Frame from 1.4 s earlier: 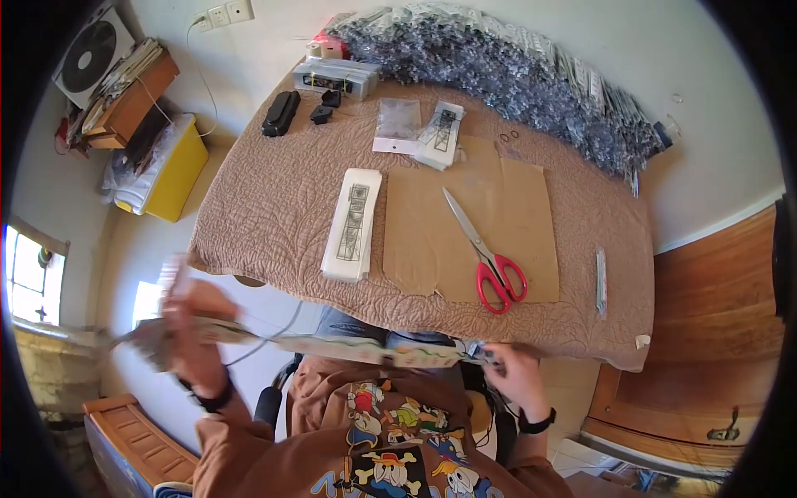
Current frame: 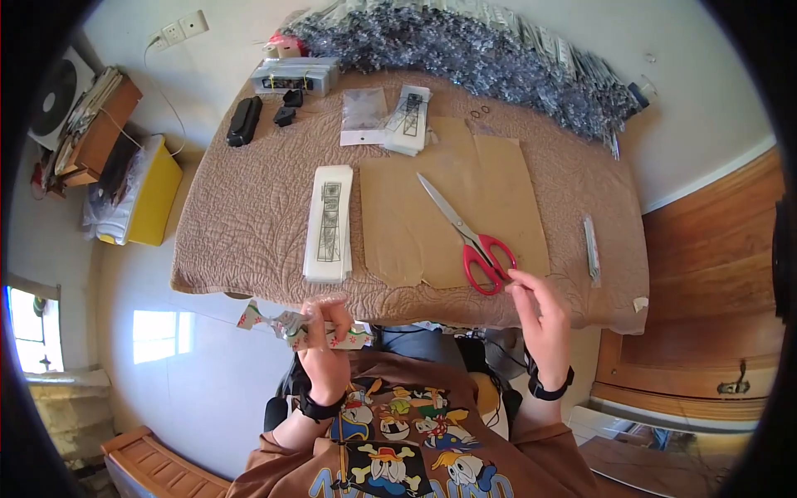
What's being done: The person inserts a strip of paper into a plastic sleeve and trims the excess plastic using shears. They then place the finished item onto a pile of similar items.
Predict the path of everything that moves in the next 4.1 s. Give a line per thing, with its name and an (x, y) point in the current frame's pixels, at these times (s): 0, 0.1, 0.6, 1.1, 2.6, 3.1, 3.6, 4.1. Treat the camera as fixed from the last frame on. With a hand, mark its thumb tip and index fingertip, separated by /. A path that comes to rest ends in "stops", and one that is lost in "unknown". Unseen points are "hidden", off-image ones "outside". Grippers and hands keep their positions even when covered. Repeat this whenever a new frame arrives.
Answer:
red-handled scissors: (472, 238) (472, 238) (471, 242) (377, 390) (486, 242) stops
floral patterned strip: (318, 331) (315, 334) (314, 337) (275, 332) (430, 371) (406, 361) (392, 334) (382, 324)
clear plastic sleeve: (326, 306) (326, 306) (323, 308) (275, 303) hidden hidden (368, 308) (364, 301)
left hand: (313, 307)/(344, 305) (310, 309)/(341, 305) (306, 317)/(332, 307) (260, 315)/(282, 304) (451, 400)/(436, 370) (429, 340)/(449, 332) (371, 307)/(388, 284) (363, 295)/(380, 277)
right hand: (507, 302)/(504, 288) (499, 292)/(498, 275) (479, 281)/(489, 244) (395, 446)/(377, 383) (440, 359)/(428, 348) (457, 354)/(455, 338) (416, 342)/(418, 327) (408, 344)/(401, 324)

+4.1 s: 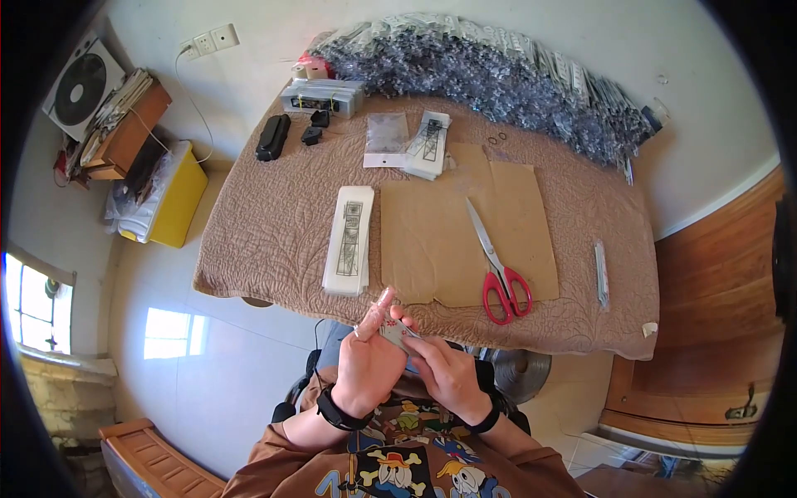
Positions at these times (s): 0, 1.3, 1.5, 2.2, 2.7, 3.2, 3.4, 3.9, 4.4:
floral patterned strip: (394, 336) (447, 338) (491, 323) (432, 346) (436, 344) (441, 347) (445, 347) (439, 339) (437, 331)
clear plastic sleeve: (377, 314) (399, 302) (402, 300) (352, 305) (361, 291) (388, 290) (398, 298) (422, 329) (437, 331)
left hand: (377, 307)/(394, 292) (458, 383)/(471, 373) (425, 351)/(441, 354) (385, 311)/(403, 300) (387, 303)/(404, 294) (415, 319)/(437, 315) (426, 330)/(445, 326) (409, 325)/(421, 314) (418, 315)/(440, 312)
right hand: (417, 357)/(411, 338) (485, 351)/(472, 331) (493, 351)/(482, 329) (453, 360)/(428, 346) (456, 357)/(435, 345) (463, 356)/(439, 348) (464, 354)/(442, 351) (465, 352)/(451, 347) (469, 357)/(470, 351)

